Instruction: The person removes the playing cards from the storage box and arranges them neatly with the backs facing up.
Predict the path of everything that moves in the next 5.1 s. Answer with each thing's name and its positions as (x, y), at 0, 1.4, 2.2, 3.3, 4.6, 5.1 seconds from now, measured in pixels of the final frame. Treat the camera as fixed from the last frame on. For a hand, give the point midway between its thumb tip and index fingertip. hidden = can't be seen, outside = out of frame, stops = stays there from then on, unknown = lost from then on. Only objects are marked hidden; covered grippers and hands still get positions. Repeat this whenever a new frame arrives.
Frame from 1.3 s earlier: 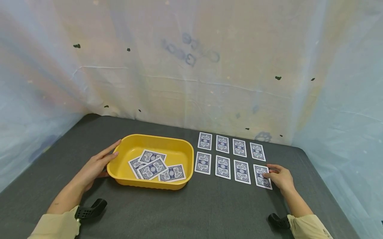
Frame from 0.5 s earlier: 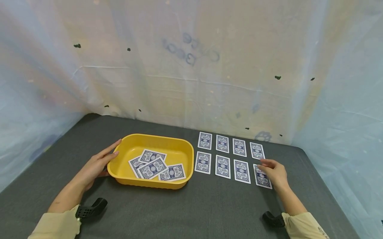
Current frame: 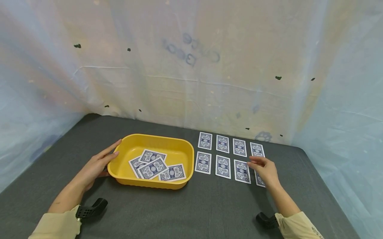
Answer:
right hand: (248, 162) (220, 157) (202, 152) (172, 151) (147, 168) (150, 172)

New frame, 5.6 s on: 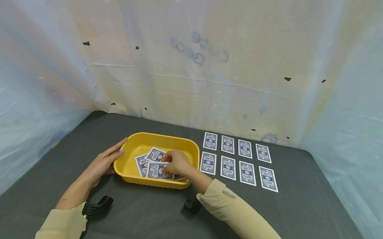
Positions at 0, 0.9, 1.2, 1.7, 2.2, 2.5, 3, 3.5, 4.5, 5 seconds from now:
blue-backed playing card: (160, 170) (166, 162) (169, 160) (173, 155) (184, 154) (190, 156) (201, 160) (209, 165) (207, 185) (206, 194)
right hand: (159, 168) (166, 156) (169, 153) (175, 150) (186, 150) (192, 152) (202, 155) (211, 160) (210, 177) (208, 186)

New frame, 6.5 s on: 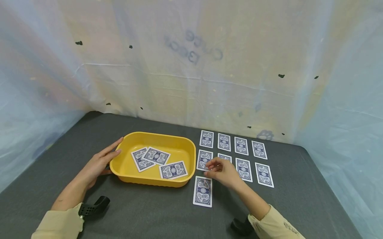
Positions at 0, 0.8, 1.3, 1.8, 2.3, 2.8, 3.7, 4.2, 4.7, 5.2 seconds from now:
blue-backed playing card: (174, 170) (174, 170) (174, 170) (174, 170) (172, 172) (170, 172) (169, 159) (174, 161) (181, 161) (190, 162)
right hand: (203, 171) (184, 155) (169, 158) (164, 169) (167, 172) (165, 171) (171, 148) (175, 153) (183, 153) (194, 155)

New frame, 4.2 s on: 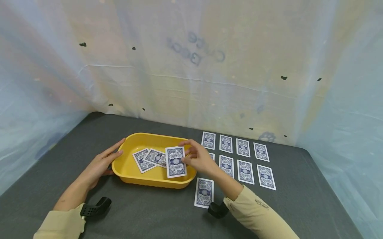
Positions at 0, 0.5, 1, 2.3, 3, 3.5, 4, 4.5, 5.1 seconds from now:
blue-backed playing card: (176, 162) (182, 162) (192, 163) (221, 183) (227, 192) stops
right hand: (177, 154) (185, 155) (195, 156) (224, 175) (228, 184) (228, 190) (227, 190) (226, 189) (217, 169)

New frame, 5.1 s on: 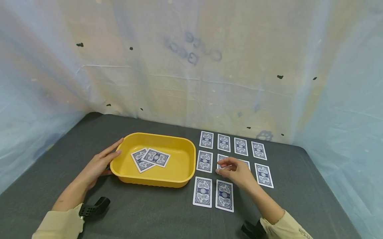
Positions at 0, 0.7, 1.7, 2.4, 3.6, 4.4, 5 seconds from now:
blue-backed playing card: (156, 157) (156, 157) (156, 157) (155, 158) (157, 165) (164, 161) (172, 160)
right hand: (215, 168) (191, 153) (162, 151) (154, 157) (158, 163) (164, 155) (173, 154)

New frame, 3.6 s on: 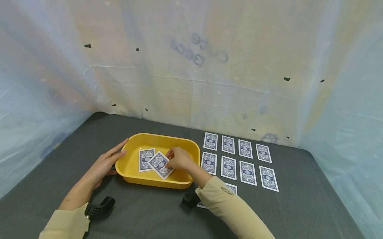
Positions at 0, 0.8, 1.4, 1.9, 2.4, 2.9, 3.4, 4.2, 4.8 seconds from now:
blue-backed playing card: (162, 165) (168, 162) (177, 161) (185, 162) (195, 165) (205, 167) (221, 173) (238, 186) (248, 194)
right hand: (163, 164) (169, 156) (178, 155) (187, 157) (197, 160) (208, 163) (223, 168) (241, 181) (251, 190)

